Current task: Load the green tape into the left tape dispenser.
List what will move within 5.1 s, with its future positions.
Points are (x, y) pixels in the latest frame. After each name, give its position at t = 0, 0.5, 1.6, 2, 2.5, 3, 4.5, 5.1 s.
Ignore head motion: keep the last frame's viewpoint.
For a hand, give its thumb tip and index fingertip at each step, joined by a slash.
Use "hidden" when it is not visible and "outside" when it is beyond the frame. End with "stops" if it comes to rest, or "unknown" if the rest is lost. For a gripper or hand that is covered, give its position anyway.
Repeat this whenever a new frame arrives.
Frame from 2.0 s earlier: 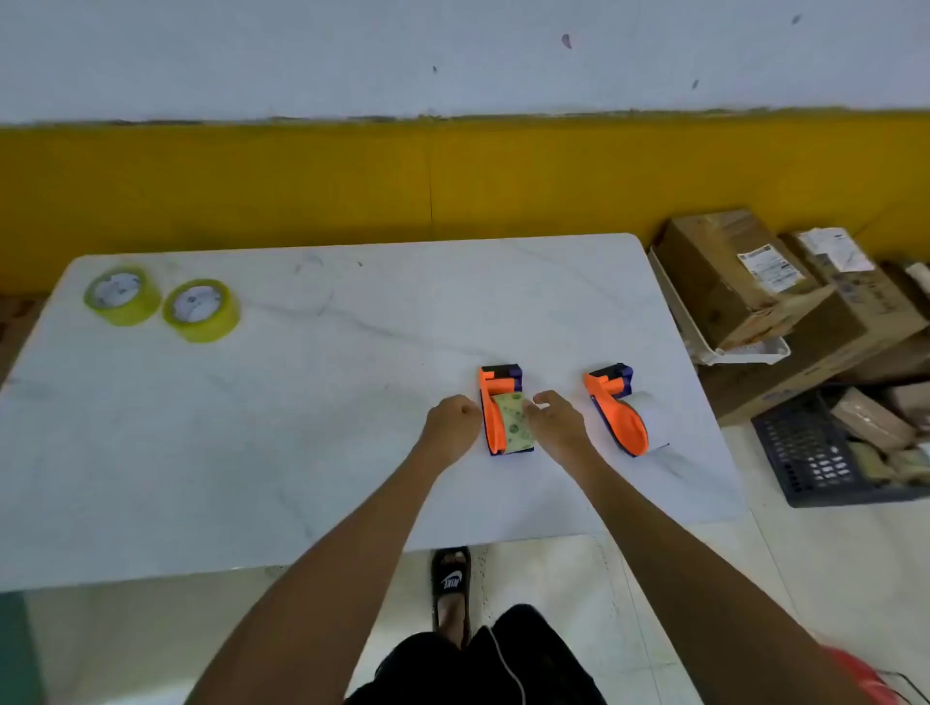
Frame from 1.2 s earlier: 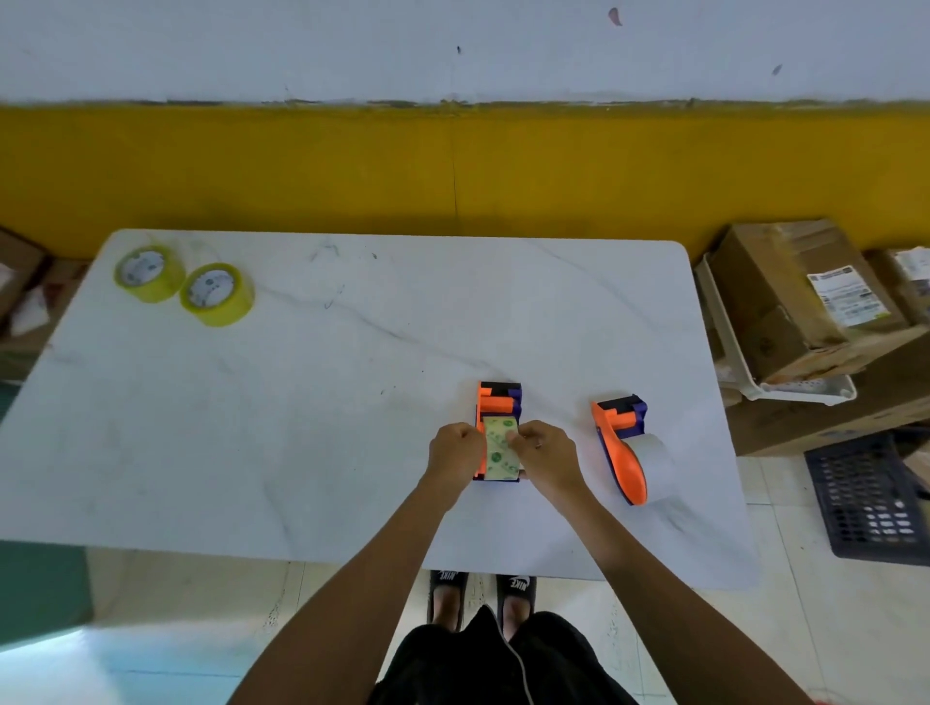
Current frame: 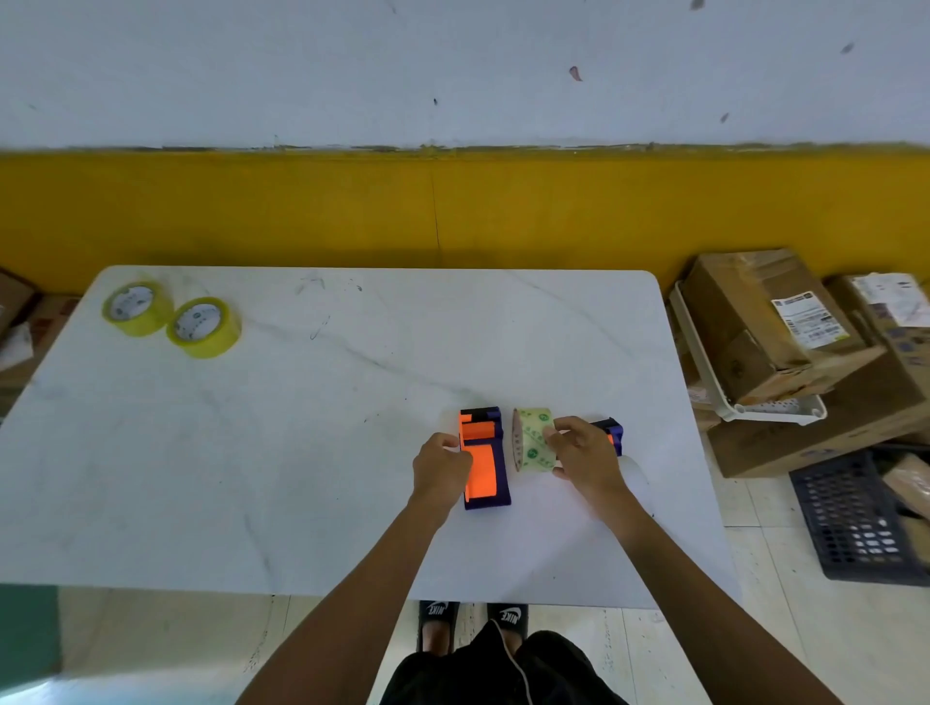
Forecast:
green patterned tape roll: (533, 439) (522, 424) outside outside (96, 182) (254, 289) (273, 324) (273, 324)
yellow tape roll: (203, 327) (203, 327) (203, 327) (203, 327) (203, 327) (203, 327) (150, 227) outside
left hand: (459, 459)/(458, 442) (462, 425)/(465, 423) outside outside (50, 159)/(83, 190) (240, 285)/(250, 290) (124, 209)/(132, 213) outside
right hand: (545, 430)/(546, 432) (534, 416)/(533, 420) outside outside (82, 167)/(103, 179) (252, 283)/(253, 287) (175, 205)/(170, 220) outside

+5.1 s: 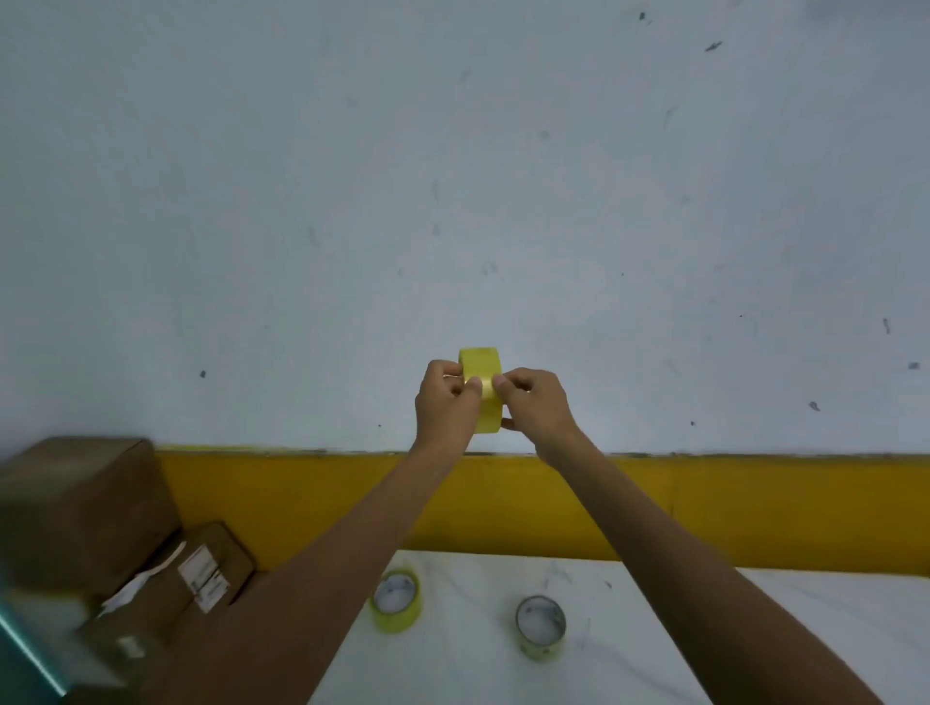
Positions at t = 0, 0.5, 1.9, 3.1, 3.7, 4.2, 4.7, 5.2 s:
yellow tape roll: (481, 388) (486, 504) outside outside outside outside outside outside
left hand: (472, 375)/(465, 367) (475, 475)/(479, 494) outside outside outside outside outside outside
right hand: (497, 377)/(494, 400) (511, 498)/(502, 521) outside outside outside outside outside outside

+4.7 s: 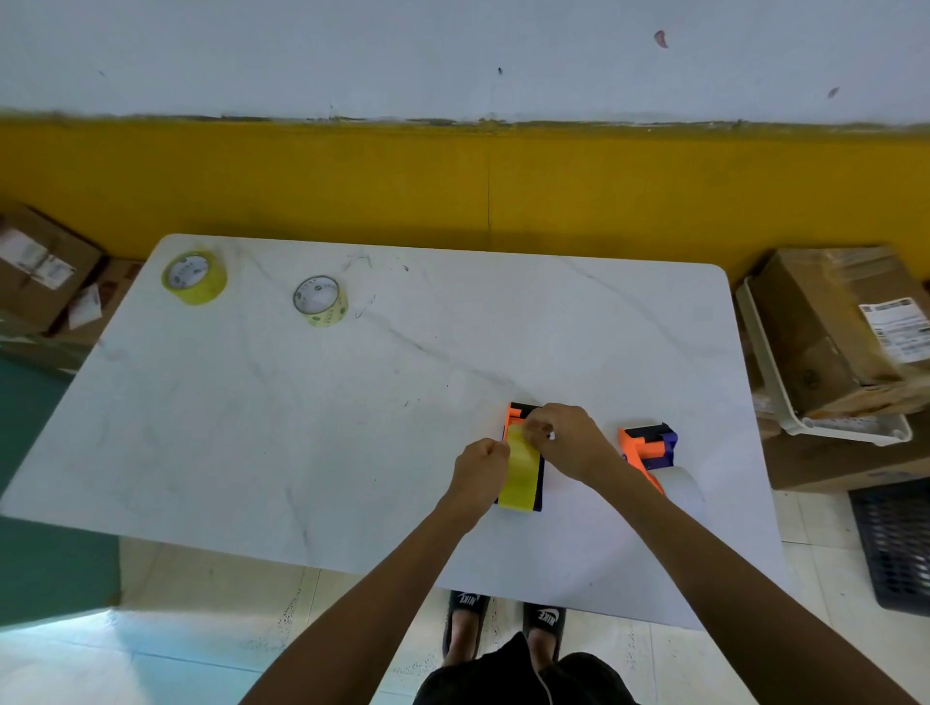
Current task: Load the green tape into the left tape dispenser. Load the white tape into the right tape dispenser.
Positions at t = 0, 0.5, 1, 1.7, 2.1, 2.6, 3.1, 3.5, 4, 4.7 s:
yellow tape roll: (520, 468) (522, 466) (521, 469) (504, 469) (496, 449) (496, 400) (515, 394) (521, 444) (521, 450) (509, 443)
orange and blue tape dispenser: (522, 448) (523, 447) (522, 449) (515, 453) (522, 443) (536, 389) (534, 375) (520, 430) stops
left hand: (497, 446)/(502, 465) (515, 440)/(505, 444) (540, 446)/(506, 454) (526, 481)/(477, 464) (496, 469)/(478, 448) (500, 424)/(485, 399) (527, 340)/(503, 379) (533, 385)/(512, 422) (539, 403)/(515, 431) (643, 477)/(651, 492)
right hand: (535, 433)/(533, 438) (527, 424)/(530, 429) (536, 421)/(536, 429) (574, 363)/(581, 372) (593, 375)/(599, 384) (546, 392)/(536, 390) (555, 386)/(528, 379) (540, 443)/(515, 450) (558, 471)/(545, 500) (718, 477)/(708, 505)

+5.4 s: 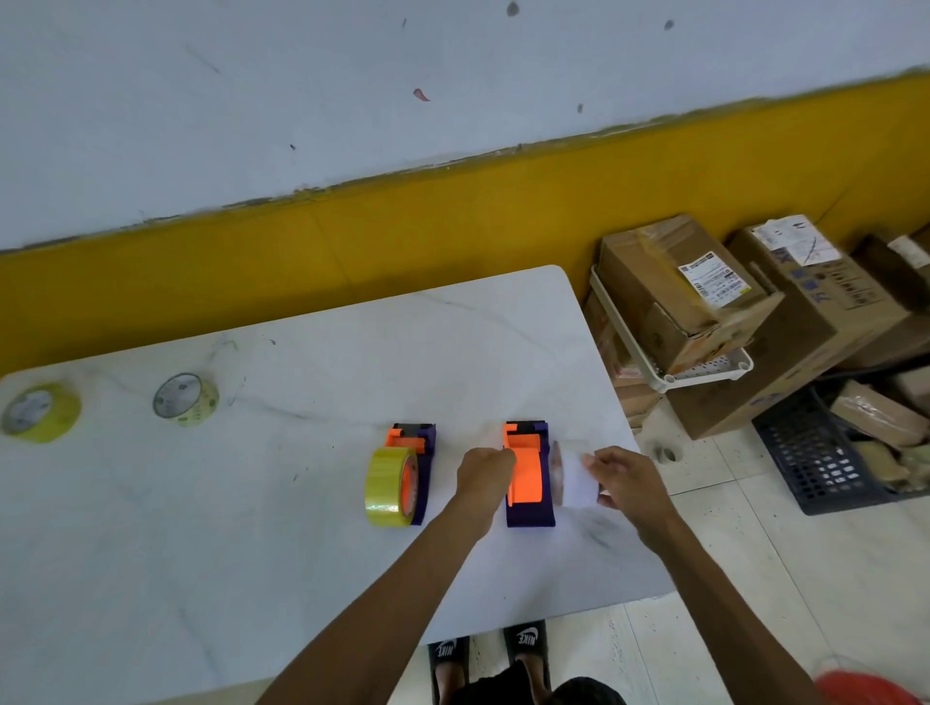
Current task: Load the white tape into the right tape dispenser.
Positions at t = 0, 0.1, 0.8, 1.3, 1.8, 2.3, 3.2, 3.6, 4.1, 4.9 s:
white tape roll: (575, 474) (597, 474) (591, 446) (449, 393) (17, 550) outside (15, 442) (57, 420) (83, 425) (83, 425)
yellow tape roll: (41, 413) (41, 413) (41, 413) (41, 413) (41, 413) (41, 413) (41, 413) (41, 413) (41, 413) outside
left hand: (505, 462)/(505, 467) (506, 463)/(506, 468) (519, 495)/(517, 483) (365, 446)/(372, 435) outside outside outside (49, 432)/(40, 441) (19, 435)/(34, 417) outside
right hand: (585, 456)/(585, 472) (606, 461)/(608, 473) (603, 433)/(605, 449) (453, 385)/(464, 401) outside outside outside (54, 425)/(63, 430) (85, 423)/(86, 426) outside

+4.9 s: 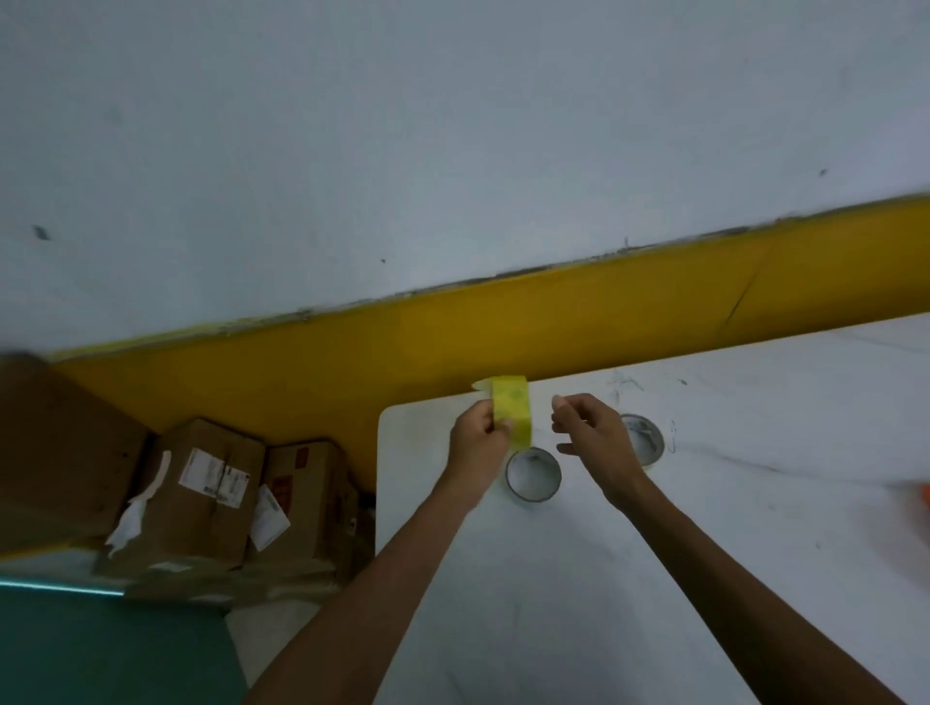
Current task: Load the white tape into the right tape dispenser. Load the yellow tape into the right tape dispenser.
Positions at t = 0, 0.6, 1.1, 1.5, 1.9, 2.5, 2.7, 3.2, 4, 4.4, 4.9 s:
yellow tape roll: (510, 410) (652, 448) outside outside outside outside outside outside outside outside outside
left hand: (507, 422)/(515, 421) (649, 414)/(658, 441) outside outside outside outside outside outside outside outside outside
right hand: (556, 399)/(551, 413) (680, 437)/(658, 450) outside outside outside outside outside outside outside outside outside

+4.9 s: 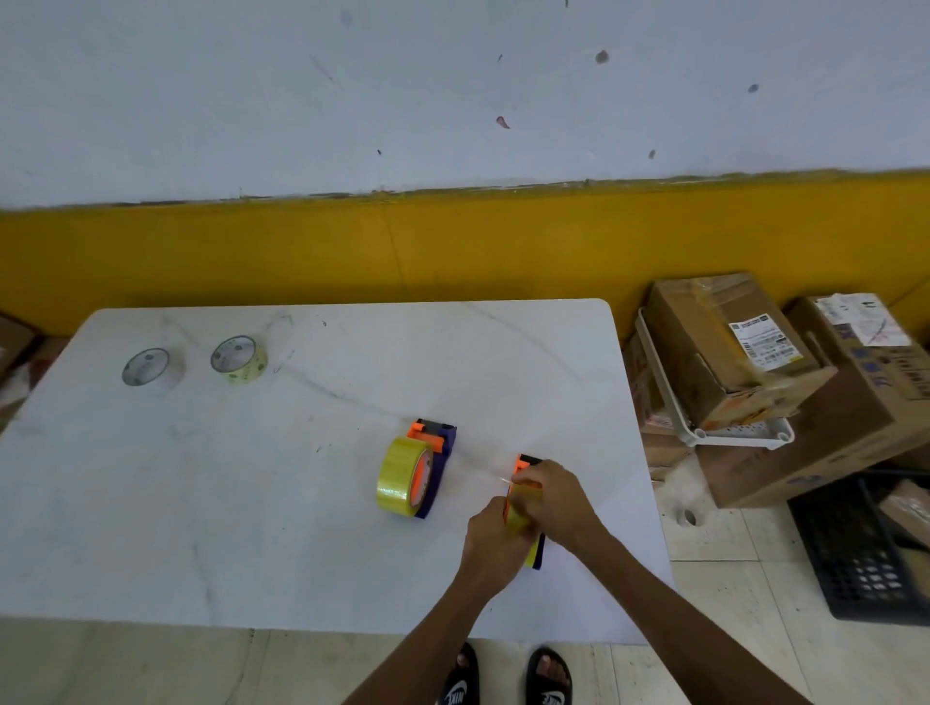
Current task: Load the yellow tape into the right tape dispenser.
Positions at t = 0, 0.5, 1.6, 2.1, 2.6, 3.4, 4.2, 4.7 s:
yellow tape roll: (525, 516) (525, 509) (523, 510) (517, 517) (508, 510) (538, 382) (529, 499) (526, 480)
orange and blue tape dispenser: (529, 501) (533, 511) (530, 498) (527, 506) (528, 495) (565, 348) (530, 487) (527, 467)
left hand: (530, 521)/(521, 522) (534, 514)/(513, 513) (545, 524)/(503, 506) (540, 537)/(494, 520) (514, 536)/(493, 512) (557, 389)/(532, 379) (555, 451)/(528, 474) (546, 475)/(515, 482)
right hand: (518, 495)/(522, 502) (534, 465)/(535, 484) (520, 476)/(542, 471) (586, 443)/(587, 438) (587, 419)/(590, 417) (561, 333)/(543, 338) (548, 491)/(518, 490) (565, 503)/(544, 532)

